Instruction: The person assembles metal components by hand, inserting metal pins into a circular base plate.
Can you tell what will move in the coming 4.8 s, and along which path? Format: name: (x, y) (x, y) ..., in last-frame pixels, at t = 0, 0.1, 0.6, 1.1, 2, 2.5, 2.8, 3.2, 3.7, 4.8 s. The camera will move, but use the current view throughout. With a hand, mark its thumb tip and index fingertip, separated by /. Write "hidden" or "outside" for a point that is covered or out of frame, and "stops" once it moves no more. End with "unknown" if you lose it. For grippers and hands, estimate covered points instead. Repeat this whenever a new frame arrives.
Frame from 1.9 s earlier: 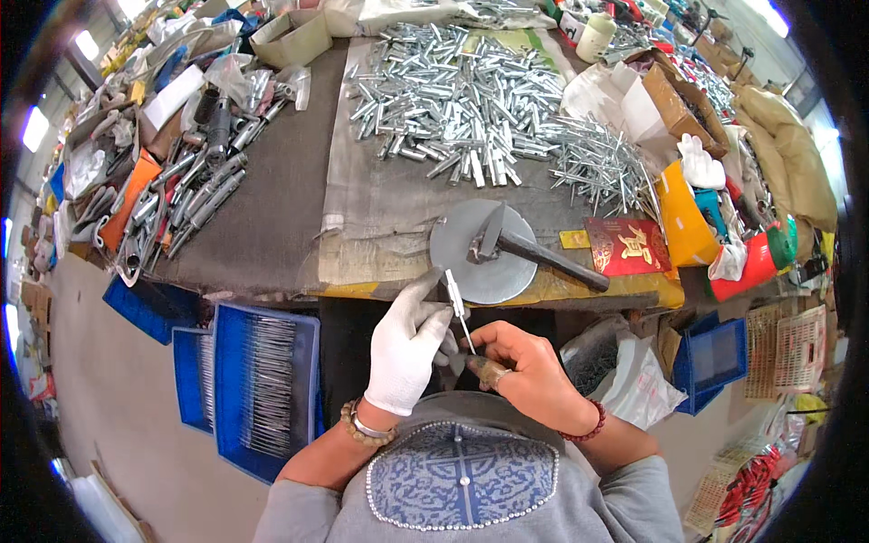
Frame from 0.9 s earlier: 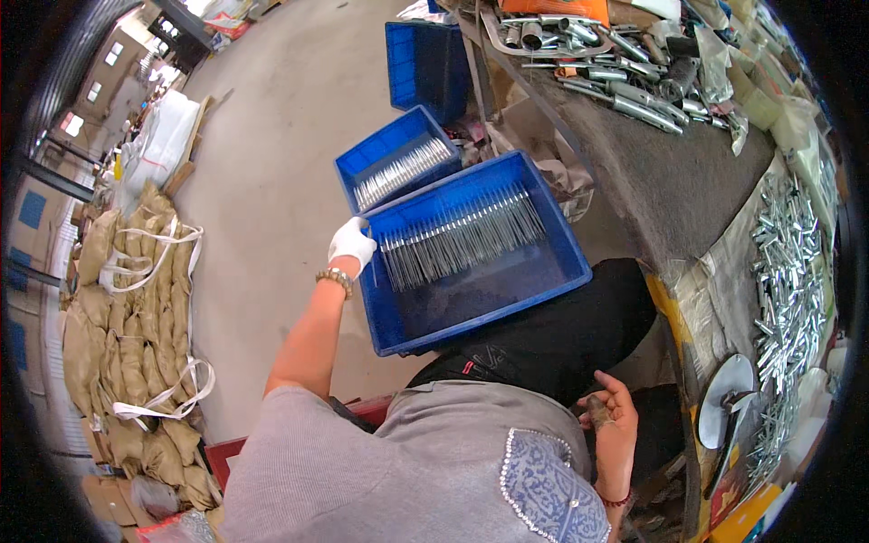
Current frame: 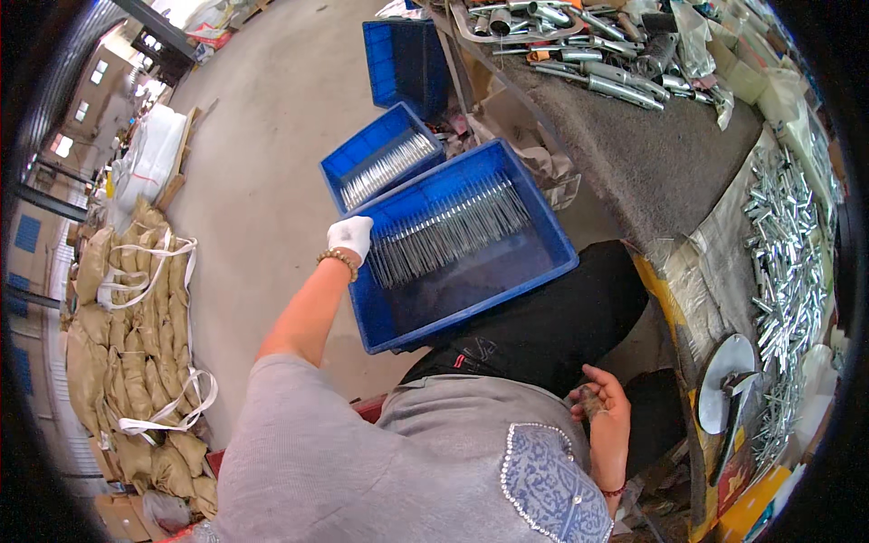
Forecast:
short metal socket: hidden hidden hidden hidden hidden (726, 347) (698, 360) (696, 366) (695, 371) (690, 374)
thin metal rod: hidden hidden hidden hidden hidden hidden hidden (719, 416) (700, 412) (699, 397)
left hand: (362, 231)/(365, 232) (366, 237)/(366, 232) (355, 215)/(353, 215) (424, 131)/(425, 129) (738, 240)/(746, 214) (724, 354)/(730, 339) (693, 369)/(701, 359) (689, 371)/(698, 361) (689, 372)/(700, 364) (681, 373)/(694, 368)
right hand: (585, 394)/(585, 368) (585, 394)/(585, 367) (582, 394)/(582, 369) (581, 394)/(583, 369) (624, 443)/(643, 415) (762, 416)/(762, 414) (742, 439)/(742, 437) (713, 424)/(729, 416) (692, 439)/(708, 431) (698, 422)/(704, 411)

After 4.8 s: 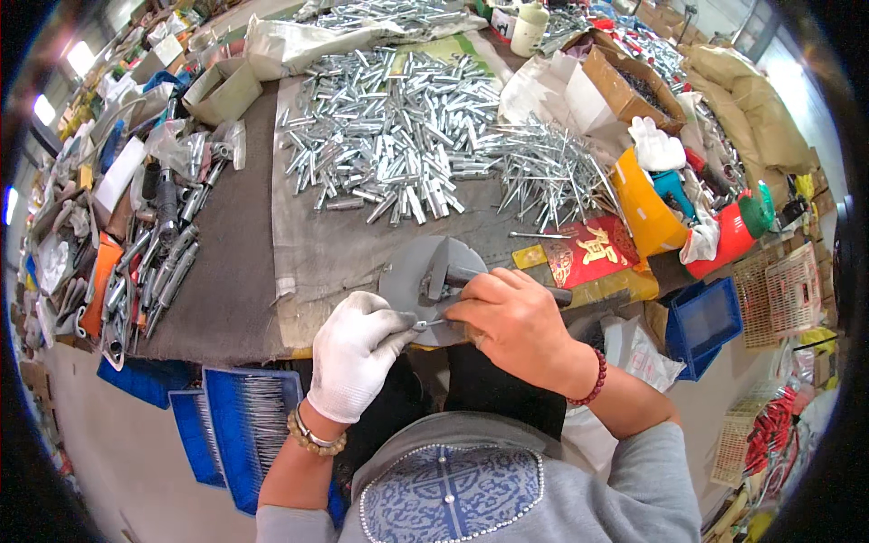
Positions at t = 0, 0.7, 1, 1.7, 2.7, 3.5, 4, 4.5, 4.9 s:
dark-handled hammer: (463, 277) (463, 277) (463, 277) (463, 277) (473, 304) (470, 292) stops
short metal socket: (411, 326) (414, 326) (414, 320) hidden (417, 323) (413, 327) (414, 328) (317, 377) hidden
thin metal rod: (439, 322) (460, 315) hidden hidden (462, 323) (447, 336) (434, 369) (357, 414) hidden
left hand: (406, 336)/(406, 322) (407, 334)/(407, 323) (409, 332)/(409, 320) (407, 331)/(409, 314) (410, 333)/(407, 319) (405, 337)/(405, 321) (408, 355)/(385, 312) (334, 394)/(302, 371) (267, 480)/(253, 479)
right hand: (471, 324)/(458, 318) (487, 229)/(481, 218) (438, 325)/(402, 298) (422, 338)/(381, 306) (514, 329)/(478, 293) (483, 350)/(476, 339) (451, 399)/(440, 377) (434, 401)/(407, 376) (420, 399)/(400, 385)

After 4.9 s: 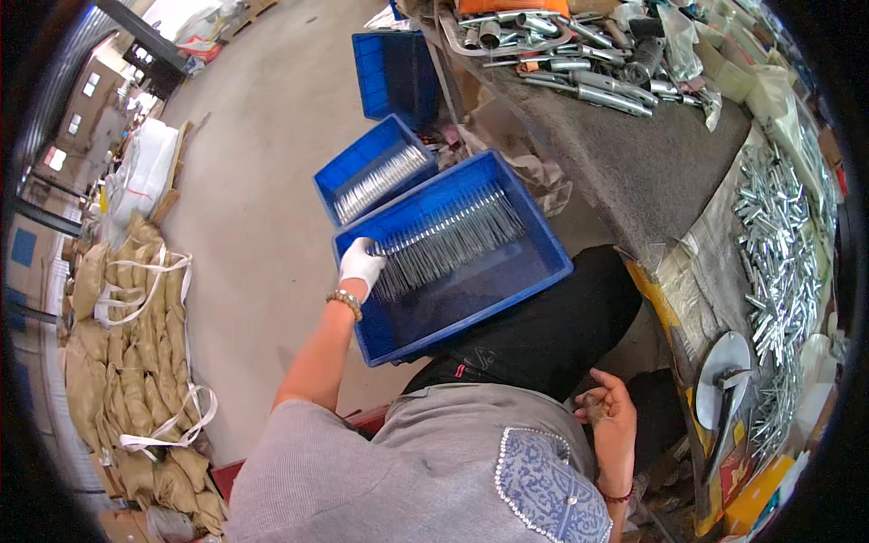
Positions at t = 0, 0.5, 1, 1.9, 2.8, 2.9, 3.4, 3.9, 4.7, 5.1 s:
thin metal rod: (749, 428) (749, 428) (749, 428) (749, 428) (706, 404) (707, 404) (706, 401) (702, 410) stops
left hand: (381, 257)/(370, 240) (368, 249)/(365, 243) (357, 165)/(352, 162) (735, 285)/(750, 268) (681, 371)/(692, 362) (678, 371)/(690, 362) (675, 373)/(686, 366) stops
right hand: (591, 397)/(594, 371) (589, 403)/(589, 378) (591, 400)/(590, 379) (677, 454)/(693, 441) (688, 423)/(699, 419) (689, 421)/(698, 418) (691, 417)/(697, 415) (750, 410)/(757, 399) (764, 404)/(767, 390) (747, 397)/(752, 388)

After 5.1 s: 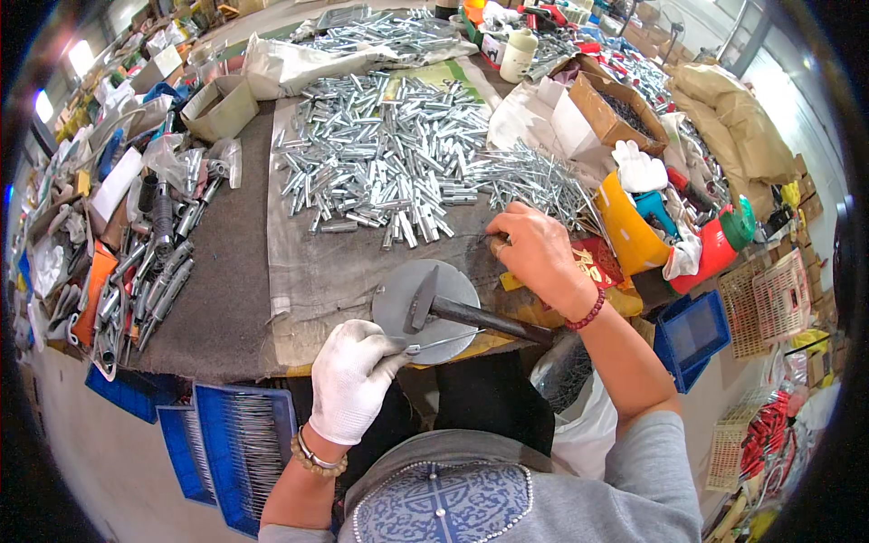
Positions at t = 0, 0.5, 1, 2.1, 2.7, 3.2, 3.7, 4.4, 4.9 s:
dark-handled hammer: (466, 314) (466, 314) (466, 314) (464, 339) (461, 303) stops
short metal socket: (405, 350) (408, 347) (409, 348) (403, 347) (407, 345) (408, 345) (321, 373) hidden hidden
thin metal rod: (451, 339) (446, 339) hidden hidden (437, 345) (429, 389) (343, 436) hidden hidden
left hand: (401, 361)/(395, 351) (403, 357)/(397, 347) (405, 357)/(402, 345) (400, 353)/(399, 341) (398, 353)/(398, 340) (405, 372)/(378, 335) (336, 396)/(306, 369) (248, 510)/(246, 510) (233, 511)/(235, 510)
right hand: (497, 243)/(493, 232) (489, 259)/(487, 246) (443, 352)/(431, 337) (503, 358)/(471, 327) (487, 349)/(468, 330) (443, 414)/(437, 399) (420, 416)/(400, 390) (412, 411)/(395, 399) (416, 407)/(401, 396)

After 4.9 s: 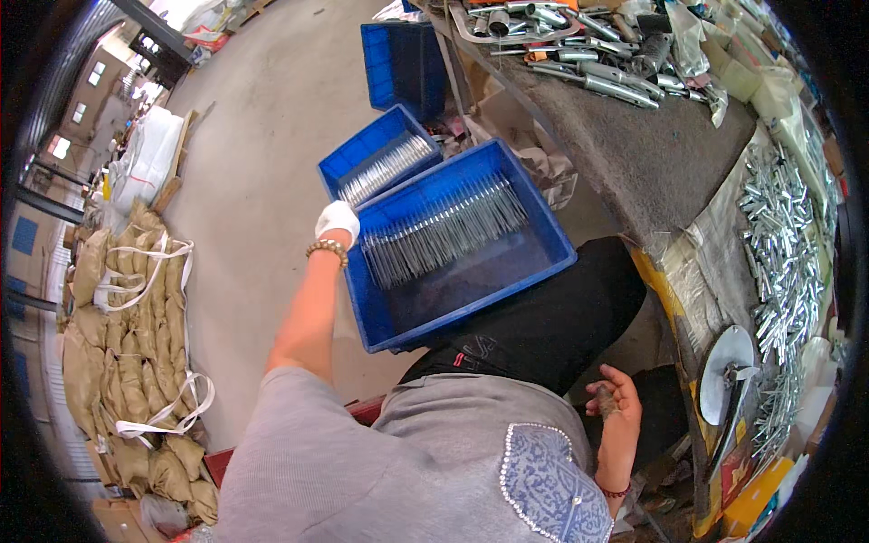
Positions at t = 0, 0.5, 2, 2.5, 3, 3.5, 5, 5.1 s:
short metal socket: hidden hidden (711, 360) (694, 364) (695, 364) (691, 365) (698, 369) (698, 368)
left hand: (349, 217)/(350, 218) (613, 165)/(600, 171) (702, 371)/(713, 364) (688, 366)/(700, 357) (686, 367)/(696, 358) (684, 366)/(694, 359) (691, 370)/(701, 361) (690, 369)/(701, 360)
right hand: (601, 389)/(603, 368) (589, 397)/(599, 373) (726, 423)/(735, 416) (702, 413)/(704, 414) (697, 407)/(700, 403) (747, 405)/(759, 394) (710, 431)/(736, 406) (712, 433)/(742, 406)

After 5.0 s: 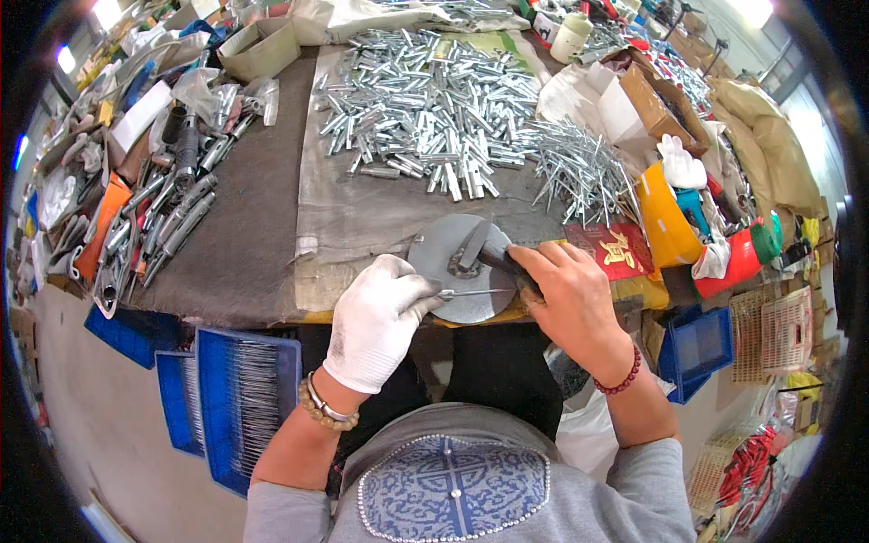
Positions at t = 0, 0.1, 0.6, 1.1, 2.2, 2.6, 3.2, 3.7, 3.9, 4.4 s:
dark-handled hammer: (505, 262) (509, 259) (499, 288) (514, 295) (509, 255) (509, 255) (517, 264) (489, 285) (497, 262) (507, 263)
thin metal rod: (482, 292) (484, 290) (468, 293) (468, 293) (471, 296) (469, 297) (483, 291) (465, 290) (476, 294) (465, 338)
left hand: (435, 303)/(433, 288) (434, 304)/(431, 289) (427, 305)/(429, 288) (426, 306)/(427, 288) (425, 304)/(439, 281) (423, 304)/(439, 282) (425, 300)/(433, 281) (424, 302)/(427, 288) (424, 304)/(428, 288) (415, 321)/(410, 285)
right hand: (528, 289)/(517, 252) (530, 290)/(519, 247) (526, 318)/(499, 281) (540, 325)/(522, 291) (513, 301)/(509, 293) (509, 308)/(504, 301) (548, 297)/(533, 255) (526, 315)/(495, 282) (531, 294)/(504, 263) (471, 370)/(468, 349)

